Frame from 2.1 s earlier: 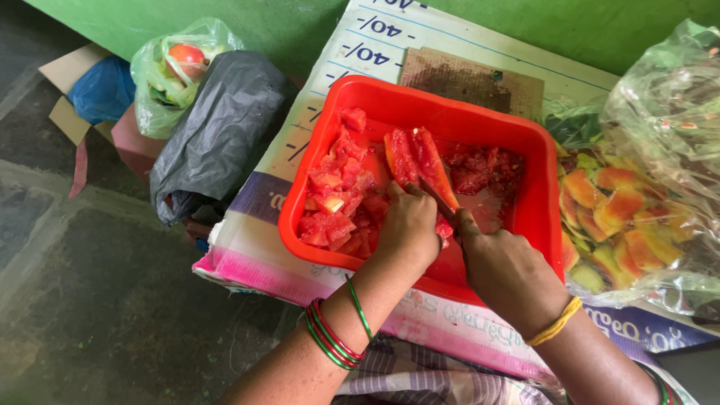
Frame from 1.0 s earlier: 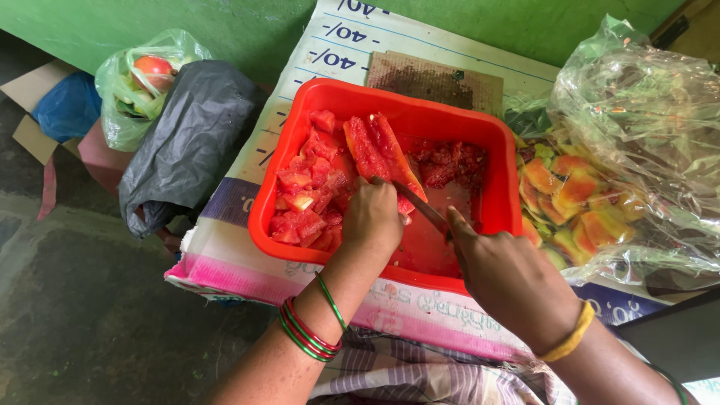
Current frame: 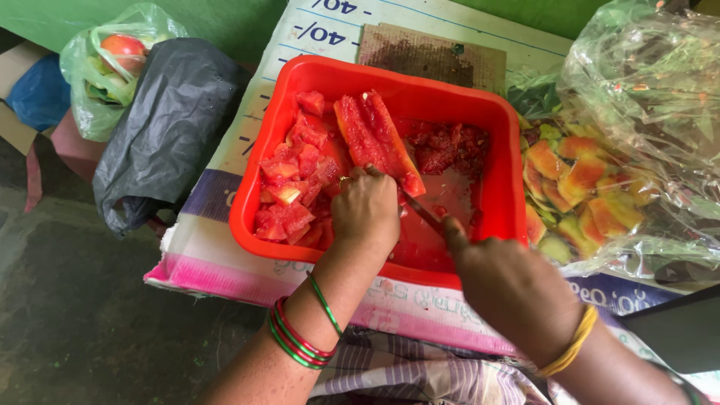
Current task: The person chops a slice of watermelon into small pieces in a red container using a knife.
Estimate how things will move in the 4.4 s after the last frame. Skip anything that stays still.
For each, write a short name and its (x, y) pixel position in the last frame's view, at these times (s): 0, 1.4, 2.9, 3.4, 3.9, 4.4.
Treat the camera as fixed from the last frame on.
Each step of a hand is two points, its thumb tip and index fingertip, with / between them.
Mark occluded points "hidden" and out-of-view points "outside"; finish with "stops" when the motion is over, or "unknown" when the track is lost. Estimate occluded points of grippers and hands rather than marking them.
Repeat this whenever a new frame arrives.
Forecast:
knife with green and red handle: (434, 223) (432, 230) (402, 158) (404, 189) (452, 240) (500, 180)
left hand: (380, 194)/(374, 188) (379, 195)/(378, 195) (397, 207)/(379, 193) (376, 212)/(373, 196) (367, 190)/(361, 196) (377, 180)/(378, 181)
right hand: (472, 253)/(448, 210) (483, 278)/(454, 227) (427, 181)/(420, 145) (437, 215)/(426, 181) (513, 286)/(483, 239) (520, 249)/(530, 201)

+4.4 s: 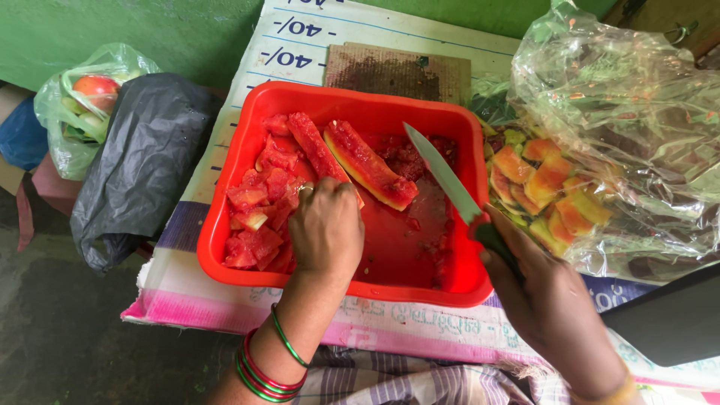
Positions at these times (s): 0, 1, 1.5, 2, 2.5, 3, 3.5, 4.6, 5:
knife with green and red handle: (459, 196) (457, 143) (449, 152) (444, 159) (442, 148) (374, 146) (413, 175) (401, 174) (393, 171)
narrow watermelon strip: (322, 159) (321, 155) (340, 183) (321, 167) (321, 169) (317, 161) (349, 175) (328, 166) (327, 165)
wide watermelon slice with yellow rind: (367, 168) (367, 168) (367, 168) (367, 168) (367, 168) (364, 163) (404, 198) (407, 231) (407, 231)
left hand: (344, 202)/(346, 203) (381, 206)/(378, 189) (349, 155)/(305, 119) (355, 196)/(308, 145) (349, 198)/(300, 147) (346, 208)/(312, 156) (343, 210)/(328, 161) (310, 175)/(312, 172) (309, 177)/(310, 175)
right hand: (483, 263)/(490, 214) (465, 201)/(467, 172) (463, 209)/(463, 175) (456, 216)/(459, 181) (430, 208)/(449, 198) (387, 205)/(403, 165) (428, 239)/(442, 196) (423, 206)/(446, 202) (413, 200)/(431, 195)

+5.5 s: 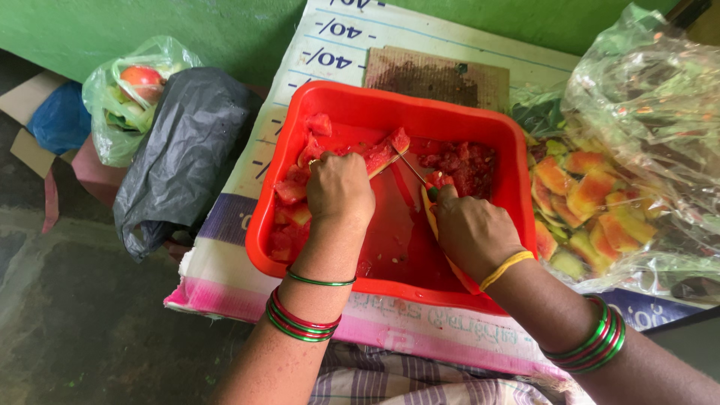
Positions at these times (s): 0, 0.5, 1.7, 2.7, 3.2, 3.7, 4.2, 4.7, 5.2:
knife with green and red handle: (423, 182) (423, 180) (426, 188) (468, 187) (489, 182) (480, 187) (489, 190) (474, 199) (424, 187)
narrow watermelon strip: (367, 165) (364, 170) (362, 161) (372, 157) (374, 160) (393, 173) (393, 173) (377, 166) (368, 171)
left hand: (351, 181)/(347, 178) (352, 182)/(352, 180) (347, 173)/(346, 178) (351, 173)/(348, 160) (362, 156)/(349, 149) (390, 190)/(393, 152) (356, 174)/(357, 140) (348, 179)/(346, 164) (346, 182)/(344, 171)
right hand: (444, 209)/(456, 204) (437, 202)/(455, 225) (439, 213)/(459, 222) (488, 226)/(502, 239) (490, 240)/(517, 243) (489, 242)/(513, 244) (491, 244)/(515, 247) (492, 238)/(508, 247) (444, 213)/(456, 206)

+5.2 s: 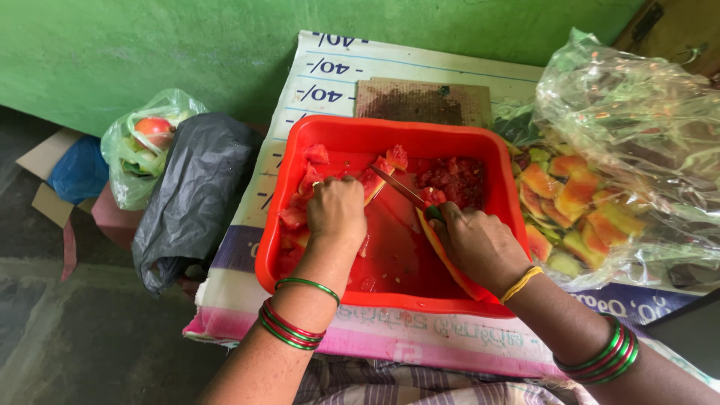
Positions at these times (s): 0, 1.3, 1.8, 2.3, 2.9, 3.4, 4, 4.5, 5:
knife with green and red handle: (417, 201) (418, 194) (408, 209) (401, 215) (391, 215) (418, 213) (414, 214) (415, 220) (420, 220)
narrow watermelon strip: (363, 191) (365, 185) (362, 189) (362, 190) (360, 192) (367, 190) (372, 207) stops
left hand: (345, 204)/(343, 194) (345, 201)/(346, 195) (341, 197)/(344, 198) (343, 200)/(347, 200) (339, 198)/(344, 200) (344, 197)/(348, 193) (349, 191)/(347, 177) (346, 200)/(348, 200) (303, 159)/(292, 163)
right hand: (437, 223)/(449, 215) (431, 214)/(447, 222) (424, 228)/(441, 230) (412, 233)/(431, 235) (408, 241)/(416, 234) (432, 237)/(447, 233) (434, 243)/(450, 237) (433, 247)/(449, 238) (439, 247)/(454, 236)

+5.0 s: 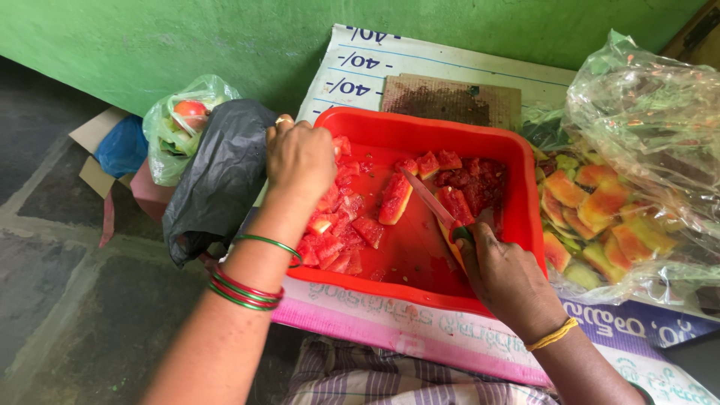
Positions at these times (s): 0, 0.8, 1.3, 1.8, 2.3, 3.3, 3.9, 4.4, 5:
knife with green and red handle: (444, 216) (447, 216) (447, 218) (431, 217) (430, 226) (446, 230) (468, 166) (461, 172) (454, 178)
narrow watermelon strip: (395, 199) (395, 199) (396, 197) (400, 192) (399, 193) (392, 197) (399, 196) (404, 144) (397, 179)
left hand: (333, 146)/(322, 149) (397, 199)/(379, 192) (370, 202)/(373, 197) (386, 203)/(382, 197) (382, 199)/(382, 197) (385, 203)/(380, 197) (398, 204)/(385, 189) (384, 149)/(410, 146) (369, 169)/(389, 161)
right hand: (463, 244)/(479, 235) (466, 248)/(483, 224) (464, 245)/(481, 228) (448, 246)/(466, 241) (454, 252)/(463, 247) (462, 250)/(470, 262) (467, 196)/(469, 200) (468, 201)/(464, 207) (461, 204)/(455, 209)

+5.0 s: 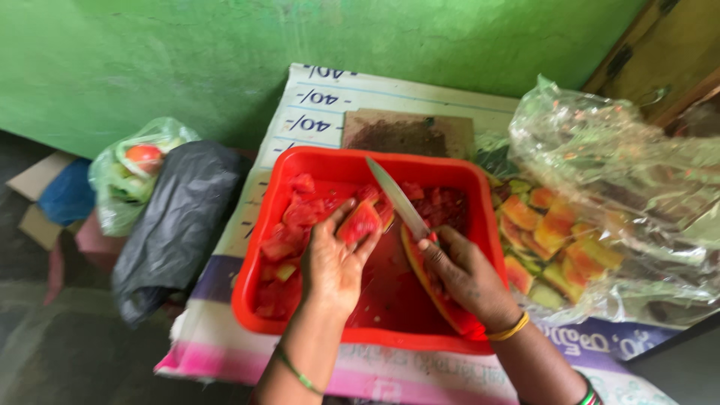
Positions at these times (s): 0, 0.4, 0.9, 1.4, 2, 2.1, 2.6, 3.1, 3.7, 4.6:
knife with green and red handle: (413, 219) (417, 222) (378, 217) (380, 222) (391, 229) (389, 231) (384, 240) (384, 243) (379, 252) (353, 242)
narrow watermelon strip: (359, 223) (352, 238) (355, 246) (350, 251) (356, 253) (355, 254) (360, 254) (361, 255) (359, 257) (356, 252)
left hand: (329, 215)/(350, 205) (337, 226)/(351, 209) (321, 229)/(354, 216) (315, 232)/(358, 223) (308, 232)/(368, 226) (314, 235)/(367, 227) (313, 229)/(370, 224) (312, 229)/(376, 228) (310, 234)/(370, 232) (303, 235)/(368, 230)
right hand: (422, 245)/(417, 249) (424, 246)/(418, 250) (364, 234)/(378, 234) (384, 231)/(393, 244) (361, 270)/(402, 242) (362, 270)/(403, 249) (358, 278)/(402, 268) (359, 276)/(402, 270) (351, 280)/(396, 268) (353, 276)/(385, 266)

